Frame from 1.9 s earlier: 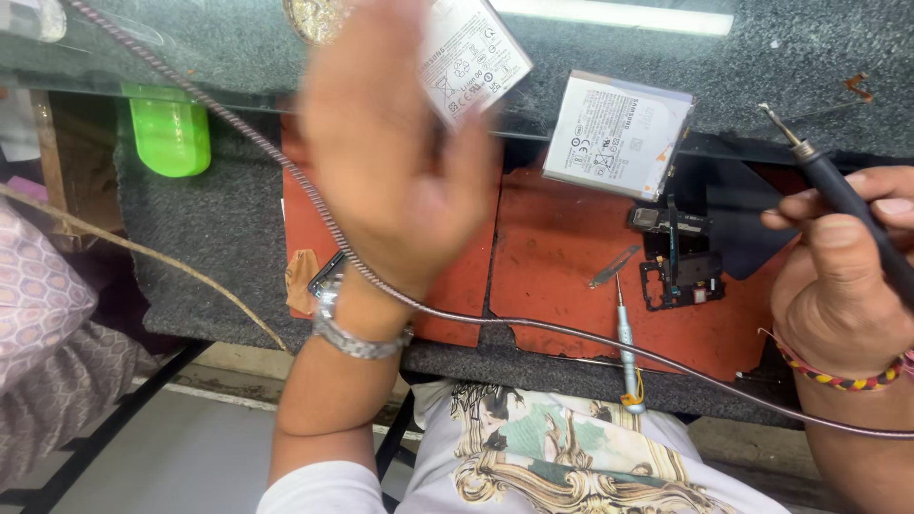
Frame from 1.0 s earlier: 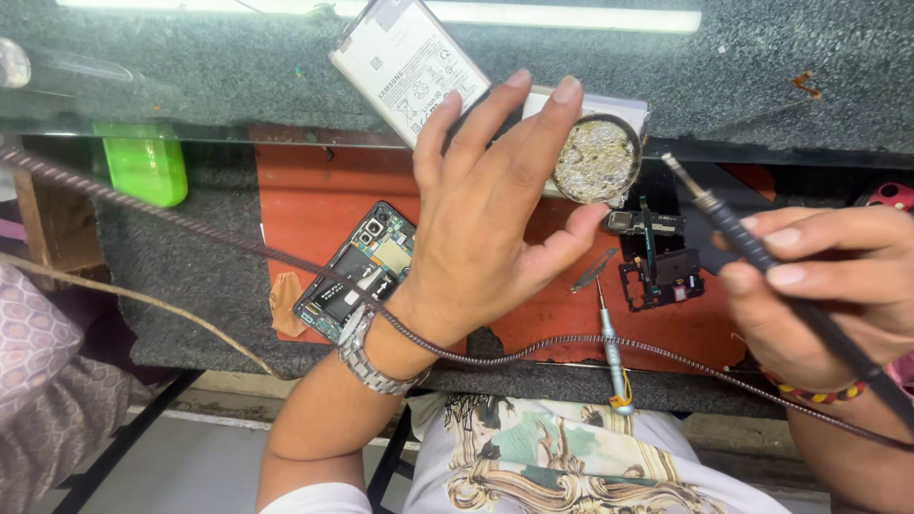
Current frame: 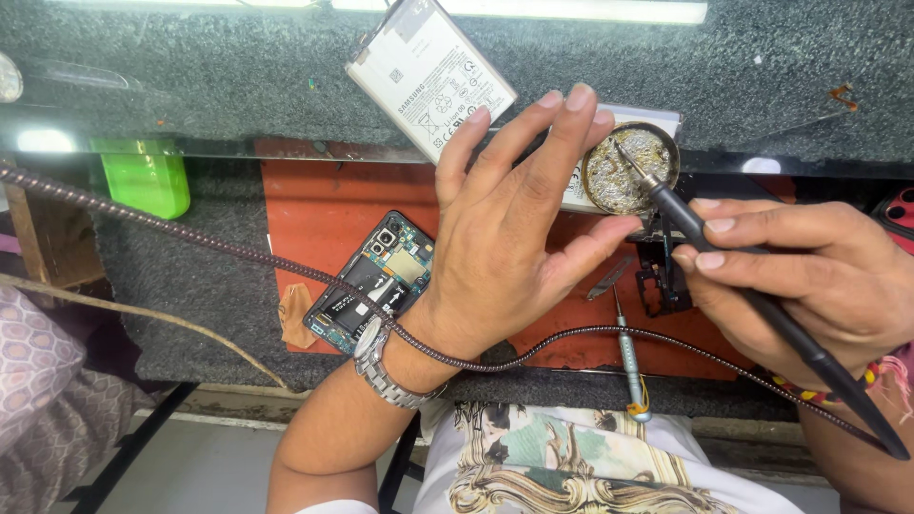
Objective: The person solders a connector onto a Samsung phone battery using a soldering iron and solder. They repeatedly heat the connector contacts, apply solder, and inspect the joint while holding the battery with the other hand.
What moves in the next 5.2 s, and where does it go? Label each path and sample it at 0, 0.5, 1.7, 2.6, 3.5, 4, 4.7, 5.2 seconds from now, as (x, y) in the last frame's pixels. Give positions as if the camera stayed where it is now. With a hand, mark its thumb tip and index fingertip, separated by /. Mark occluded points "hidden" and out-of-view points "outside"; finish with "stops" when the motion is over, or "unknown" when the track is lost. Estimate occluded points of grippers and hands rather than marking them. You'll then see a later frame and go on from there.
black soldering iron: (743, 283) (734, 281) (739, 276) (744, 273) (863, 213) (838, 245) (796, 288) (793, 296)
round solder tin: (630, 168) (626, 168) (629, 164) (630, 164) (581, 122) (463, 63) stops
Samsung battery with bare edge: (614, 126) (614, 126) (614, 126) (614, 126) (614, 126) (614, 126) (623, 158) (634, 165)
left hand: (630, 224)/(576, 96) (629, 222)/(575, 94) (631, 219)/(572, 92) (632, 219)/(575, 92) (586, 172)/(512, 78) (627, 219)/(605, 114) (633, 230)/(621, 148) (637, 239)/(617, 152)
right hand: (684, 260)/(706, 253) (681, 259)/(704, 253) (677, 249)/(709, 246) (682, 245)/(714, 244) (865, 244)/(881, 233) (810, 248)/(853, 243) (736, 253)/(784, 263) (751, 266)/(779, 277)

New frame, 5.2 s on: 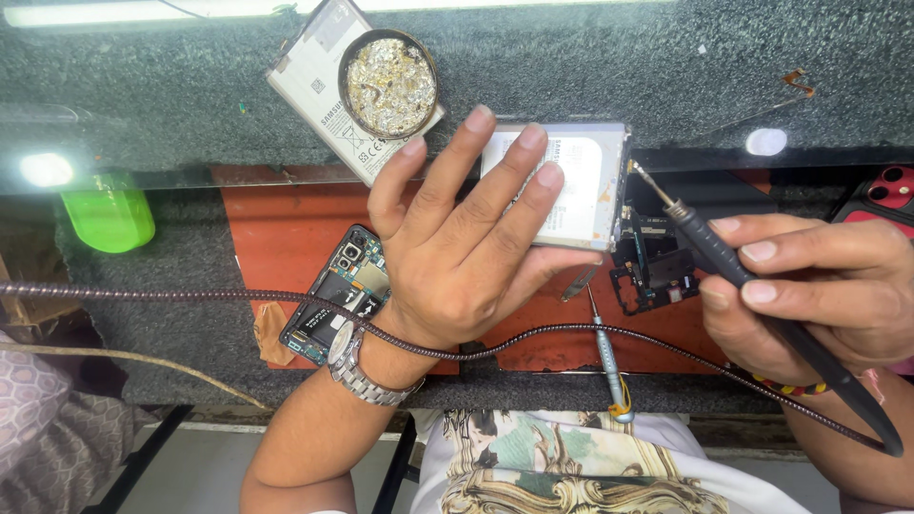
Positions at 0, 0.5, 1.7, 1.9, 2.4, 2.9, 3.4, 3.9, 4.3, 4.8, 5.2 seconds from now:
black soldering iron: (760, 297) (761, 300) (836, 272) outside (878, 249) (764, 326) (772, 310) (777, 270) (780, 253) (789, 260) (782, 267)
Samsung battery with bare edge: (560, 186) (559, 186) (557, 174) (548, 162) stops
thin battery connector strip: (780, 100) (780, 100) (780, 100) (780, 100) (724, 211) (669, 319) (656, 248) (698, 156) (709, 130) (708, 135) (699, 126)
left hand: (585, 253)/(552, 168) (587, 257)/(554, 169) (581, 236)/(556, 157) (574, 224)/(556, 148) (610, 270)/(610, 214) (610, 334)/(644, 320) (606, 290)/(634, 260) (592, 251)/(611, 212) (630, 225)/(692, 178) (641, 215)/(709, 163) (624, 202)/(698, 157)
right hand: (717, 267)/(745, 279) (716, 269)/(741, 277) (775, 236)/(825, 243) (786, 165)/(830, 169) (750, 203)/(797, 202) (662, 332)/(707, 306) (681, 274)/(734, 278) (714, 217)/(757, 234) (715, 214)/(751, 215) (711, 210)/(775, 201) (722, 218)/(780, 228)

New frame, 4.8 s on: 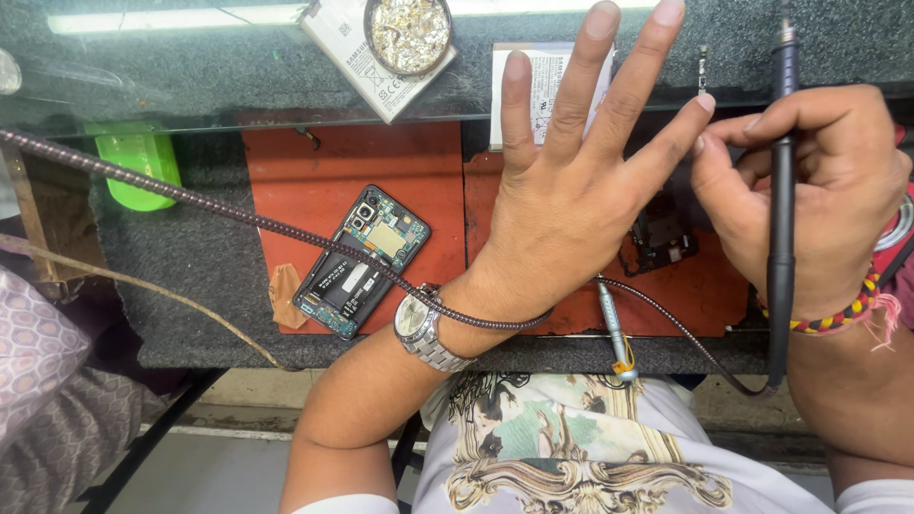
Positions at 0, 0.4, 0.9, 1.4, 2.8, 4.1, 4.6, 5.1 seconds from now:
black soldering iron: (783, 186) (776, 189) (842, 187) (785, 153) (907, 128) (861, 175) (854, 173) (913, 151)
Samsung battery with bare edge: (550, 94) (550, 94) (550, 94) (551, 99) (622, 65) stops
left hand: (643, 149)/(704, 93) (627, 135)/(694, 87) (623, 145)/(678, 67) (561, 169)/(561, 62) (629, 145)/(643, 18) (630, 147)/(649, 46) (628, 147)/(649, 45) (634, 149)/(646, 29)
right hand: (709, 145)/(767, 132) (719, 150)/(772, 150) (755, 146)/(825, 134) (700, 137)/(769, 121) outside/(867, 92) (793, 169)/(841, 152) (784, 155)/(836, 127) (844, 162)/(861, 110)

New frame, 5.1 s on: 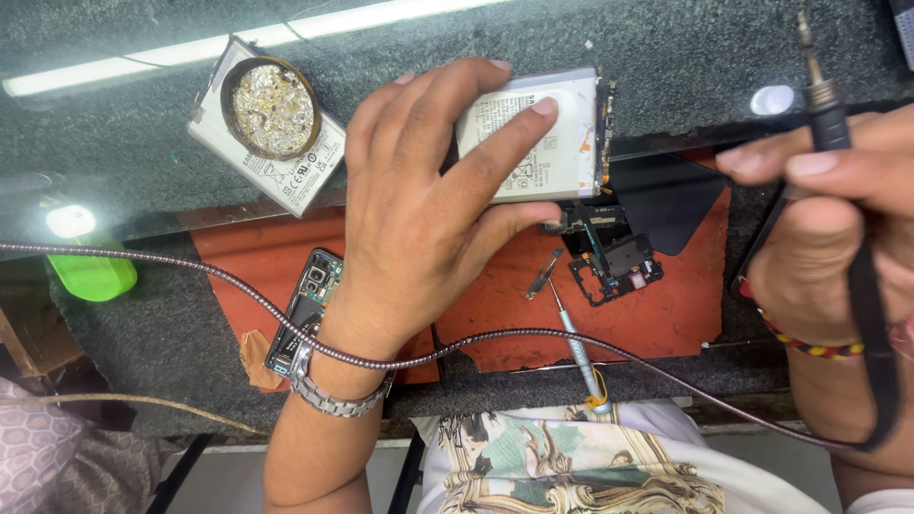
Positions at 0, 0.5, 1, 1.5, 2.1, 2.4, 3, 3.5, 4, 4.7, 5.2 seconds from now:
black soldering iron: (850, 214) (702, 244) (686, 248) (688, 244) (695, 223) (785, 207) (828, 209) (853, 182) (777, 229) (702, 258) (702, 258)
Samsung battery with bare edge: (531, 137) (515, 162) (492, 170) (493, 173) (504, 163) (519, 159) (527, 148) stops
left hand: (558, 220)/(544, 108) (544, 236)/(524, 143) (526, 234)/(500, 155) (529, 237)/(503, 161) (535, 231)/(515, 140) (544, 234)/(526, 136) (555, 223)/(553, 147) (559, 224)/(557, 148) (557, 221)/(558, 145) stops
right hand: (775, 230)/(796, 161) (619, 214)/(661, 205) (610, 187)/(645, 200) (610, 190)/(647, 205) (607, 199)/(668, 186) (692, 199)/(763, 156) (752, 239)/(788, 163) (911, 274)/(807, 155) (696, 202)/(726, 172) (635, 213)/(645, 200) (644, 215)/(633, 213)

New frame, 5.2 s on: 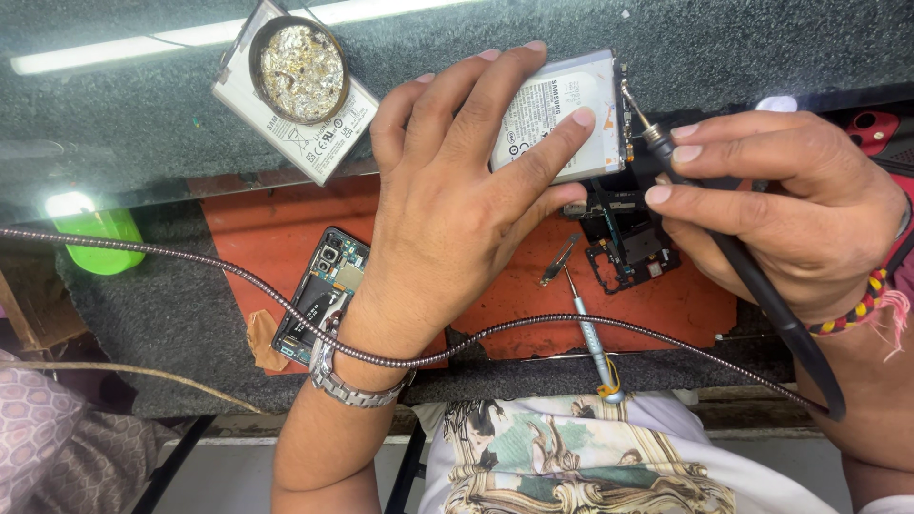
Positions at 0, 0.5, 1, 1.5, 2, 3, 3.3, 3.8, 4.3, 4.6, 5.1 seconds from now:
black soldering iron: (728, 240) (730, 242) (757, 231) (765, 224) (772, 228) (770, 221) (771, 214) (777, 209) (779, 205) (778, 201) (783, 189)
right hand: (667, 198)/(659, 192) (670, 198)/(662, 195) (672, 189)/(682, 183) (672, 187)/(688, 185) (674, 185)/(684, 183) (688, 185)/(691, 187) (688, 183)/(689, 184) (682, 175)/(696, 179) (686, 174)/(698, 177) (686, 173)/(694, 172) (698, 165)/(720, 171)

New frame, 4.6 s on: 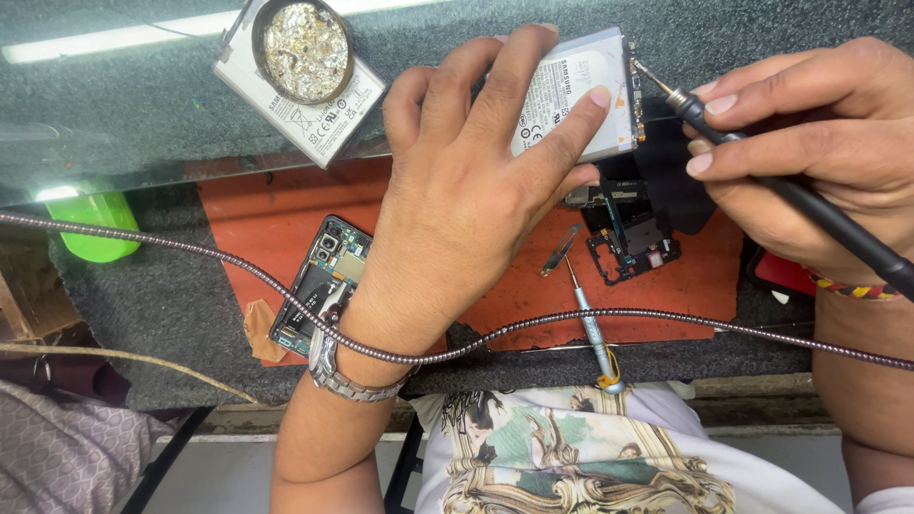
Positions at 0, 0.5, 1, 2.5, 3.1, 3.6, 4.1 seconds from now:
black soldering iron: (785, 186) (791, 175) (785, 203) (771, 235) stops
right hand: (693, 159)/(702, 158) (705, 152)/(727, 157) (704, 179)/(728, 186) (691, 212)/(702, 217) (697, 212)/(705, 218) (700, 217)/(709, 217) (692, 206)/(705, 214)

